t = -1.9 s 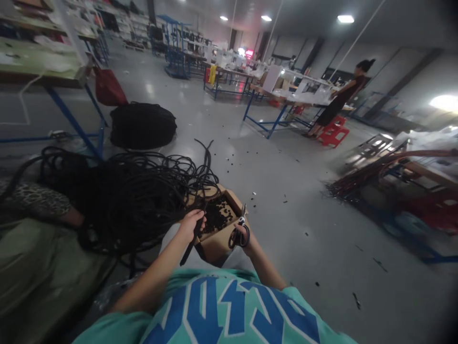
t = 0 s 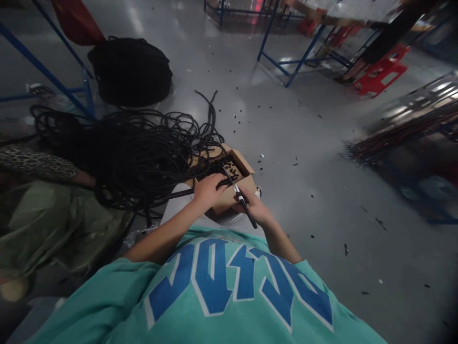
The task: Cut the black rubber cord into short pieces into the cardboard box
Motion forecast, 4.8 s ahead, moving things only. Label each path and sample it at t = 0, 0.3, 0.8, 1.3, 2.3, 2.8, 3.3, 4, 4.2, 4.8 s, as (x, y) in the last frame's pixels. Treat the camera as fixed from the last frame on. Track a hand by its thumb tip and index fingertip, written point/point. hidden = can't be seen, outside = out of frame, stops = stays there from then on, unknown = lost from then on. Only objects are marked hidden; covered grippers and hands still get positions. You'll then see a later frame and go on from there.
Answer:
length of black rubber cord: (208, 188) (207, 187) (207, 187) (210, 186) (206, 185) (208, 190) (203, 199) (211, 197) (208, 195) (216, 181)
left hand: (225, 186)/(227, 181) (224, 185)/(225, 179) (224, 184)/(227, 179) (226, 183)/(228, 178) (226, 182)/(224, 180) (228, 182)/(227, 185) (228, 176)/(226, 186) (224, 179)/(225, 175) (225, 178)/(225, 175) (232, 183)/(230, 181)
right hand: (235, 208)/(233, 186) (233, 204)/(231, 186) (233, 205)/(230, 191) (236, 207)/(229, 190) (241, 210)/(232, 196) (239, 209)/(231, 193) (237, 209)/(230, 195) (239, 199)/(234, 188) (240, 205)/(235, 191) (239, 208)/(232, 193)

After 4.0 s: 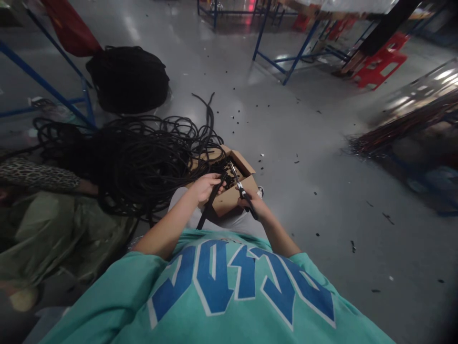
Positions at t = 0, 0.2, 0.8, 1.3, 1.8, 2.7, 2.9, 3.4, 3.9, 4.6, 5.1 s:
black-handled scissors: (242, 191) (242, 195) (240, 198) (237, 196) (235, 191) (232, 183) stops
length of black rubber cord: (210, 201) (207, 199) (215, 184) (214, 184) (207, 189) (209, 184) (209, 184) (206, 190) (212, 181) (212, 174) (212, 173)
left hand: (223, 182)/(224, 178) (224, 182)/(223, 178) (231, 186)/(229, 184) (224, 183)/(226, 181) (223, 176)/(222, 182) (224, 171)/(222, 175) (224, 171)/(223, 175) (222, 170)/(225, 175) (226, 174)/(225, 174) (223, 174)/(222, 171) (223, 170)/(222, 169)
right hand: (238, 202)/(234, 190) (240, 208)/(235, 194) (239, 211)/(232, 196) (236, 211)/(230, 198) (237, 203)/(229, 194) (231, 191)/(227, 186) (231, 190)/(226, 186) (231, 189)/(227, 185) (233, 189)/(228, 186) (236, 195)/(230, 187) (232, 192)/(228, 186)

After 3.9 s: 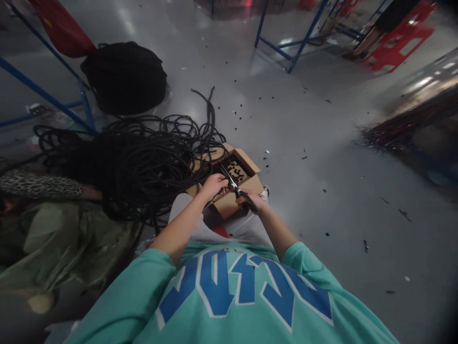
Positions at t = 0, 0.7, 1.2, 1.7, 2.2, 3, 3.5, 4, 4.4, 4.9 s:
black-handled scissors: (237, 190) (239, 193) (237, 189) (238, 189) (242, 194) (243, 206) (242, 207) (241, 208) (241, 208) (242, 204)
length of black rubber cord: (214, 190) (214, 183) (213, 182) (215, 193) (212, 190) (213, 193) (213, 192) (212, 193) (208, 204) (211, 193)
left hand: (229, 182)/(228, 182) (225, 182)/(224, 178) (226, 178)/(224, 176) (224, 174)/(225, 177) (223, 181)/(221, 178) (229, 191)/(228, 191) (228, 195)/(224, 191) (225, 192)/(226, 190) (226, 193)/(224, 201) (226, 193)/(224, 188)
right hand: (237, 200)/(231, 196) (240, 206)/(234, 196) (236, 202)/(232, 194) (236, 199)/(233, 191) (241, 207)/(238, 195) (239, 218)/(235, 200) (242, 220)/(235, 208) (241, 224)/(234, 211) (239, 224)/(233, 209) (240, 219)/(234, 206)

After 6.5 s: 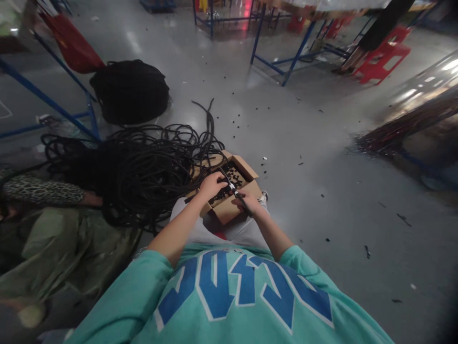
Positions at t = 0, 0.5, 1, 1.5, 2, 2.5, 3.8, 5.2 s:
black-handled scissors: (235, 192) (235, 191) (238, 186) (235, 174) (241, 193) (236, 221) (236, 226) (235, 221)
length of black rubber cord: (210, 186) (212, 188) (211, 192) (208, 193) (200, 201) hidden (211, 211) (208, 211)
left hand: (226, 184)/(225, 182) (225, 178)/(225, 183) (221, 172)/(224, 178) (209, 174)/(216, 177) (208, 186)/(210, 182) unknown
right hand: (232, 202)/(230, 195) (232, 200)/(229, 192) (236, 194)/(230, 190) (234, 175)/(229, 178) (237, 199)/(234, 192) (232, 235)/(230, 217) (233, 241)/(229, 230) (230, 237)/(225, 219)

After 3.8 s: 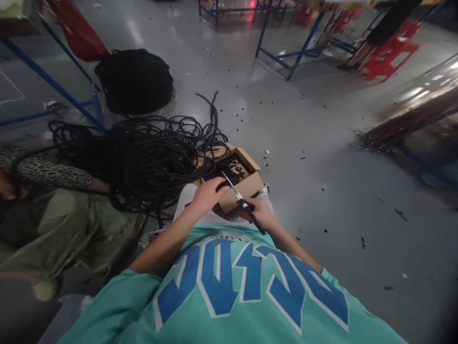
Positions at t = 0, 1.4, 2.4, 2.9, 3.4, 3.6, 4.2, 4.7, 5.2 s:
black-handled scissors: (242, 202) (241, 196) (241, 199) (240, 195) (240, 191) (242, 194) (244, 196) (240, 189) (242, 181)
length of black rubber cord: (218, 187) (217, 186) (217, 188) (214, 194) (213, 194) (211, 192) (211, 191) (213, 178) (213, 178)
left hand: (227, 187)/(227, 181) (229, 184)/(229, 186) (229, 190)/(229, 189) (229, 180)/(228, 189) (227, 172)/(228, 181) (227, 173)/(228, 181) (229, 176)/(226, 186) (224, 167)/(223, 176) (225, 165)/(225, 164)
right hand: (239, 213)/(235, 206) (237, 210)/(232, 196) (237, 214)/(231, 198) (238, 208)/(232, 197) (237, 203)/(230, 191) (240, 207)/(233, 193) (241, 208)/(238, 202) (238, 199)/(233, 192) (238, 189)/(236, 184)

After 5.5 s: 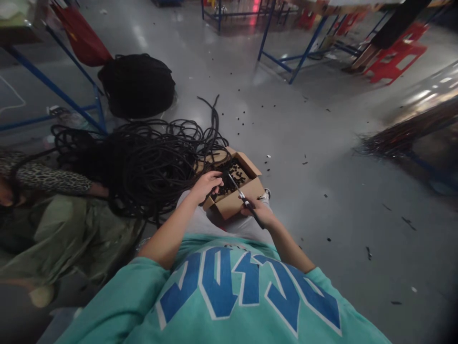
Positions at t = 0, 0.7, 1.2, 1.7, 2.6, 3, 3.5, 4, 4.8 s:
black-handled scissors: (244, 200) (241, 206) (240, 207) (239, 207) (240, 204) (240, 200) (239, 194) (239, 192) (236, 185)
length of black rubber cord: (213, 186) (215, 195) (217, 197) (215, 199) (216, 197) (219, 187) (218, 192) (221, 181) (220, 176)
left hand: (224, 179)/(223, 175) (226, 190)/(226, 191) (227, 193)/(228, 197) (226, 191)/(226, 196) (225, 189)/(225, 196) (227, 189)/(227, 187) (227, 181)/(228, 187) (228, 181)/(228, 182) (226, 177)/(228, 173)
right hand: (241, 211)/(237, 198) (240, 221)/(233, 205) (237, 222)/(232, 206) (237, 223)/(233, 211) (239, 218)/(233, 207) (238, 211)/(233, 201) (235, 205)/(232, 197) (237, 203)/(232, 191) (234, 196)/(231, 188)

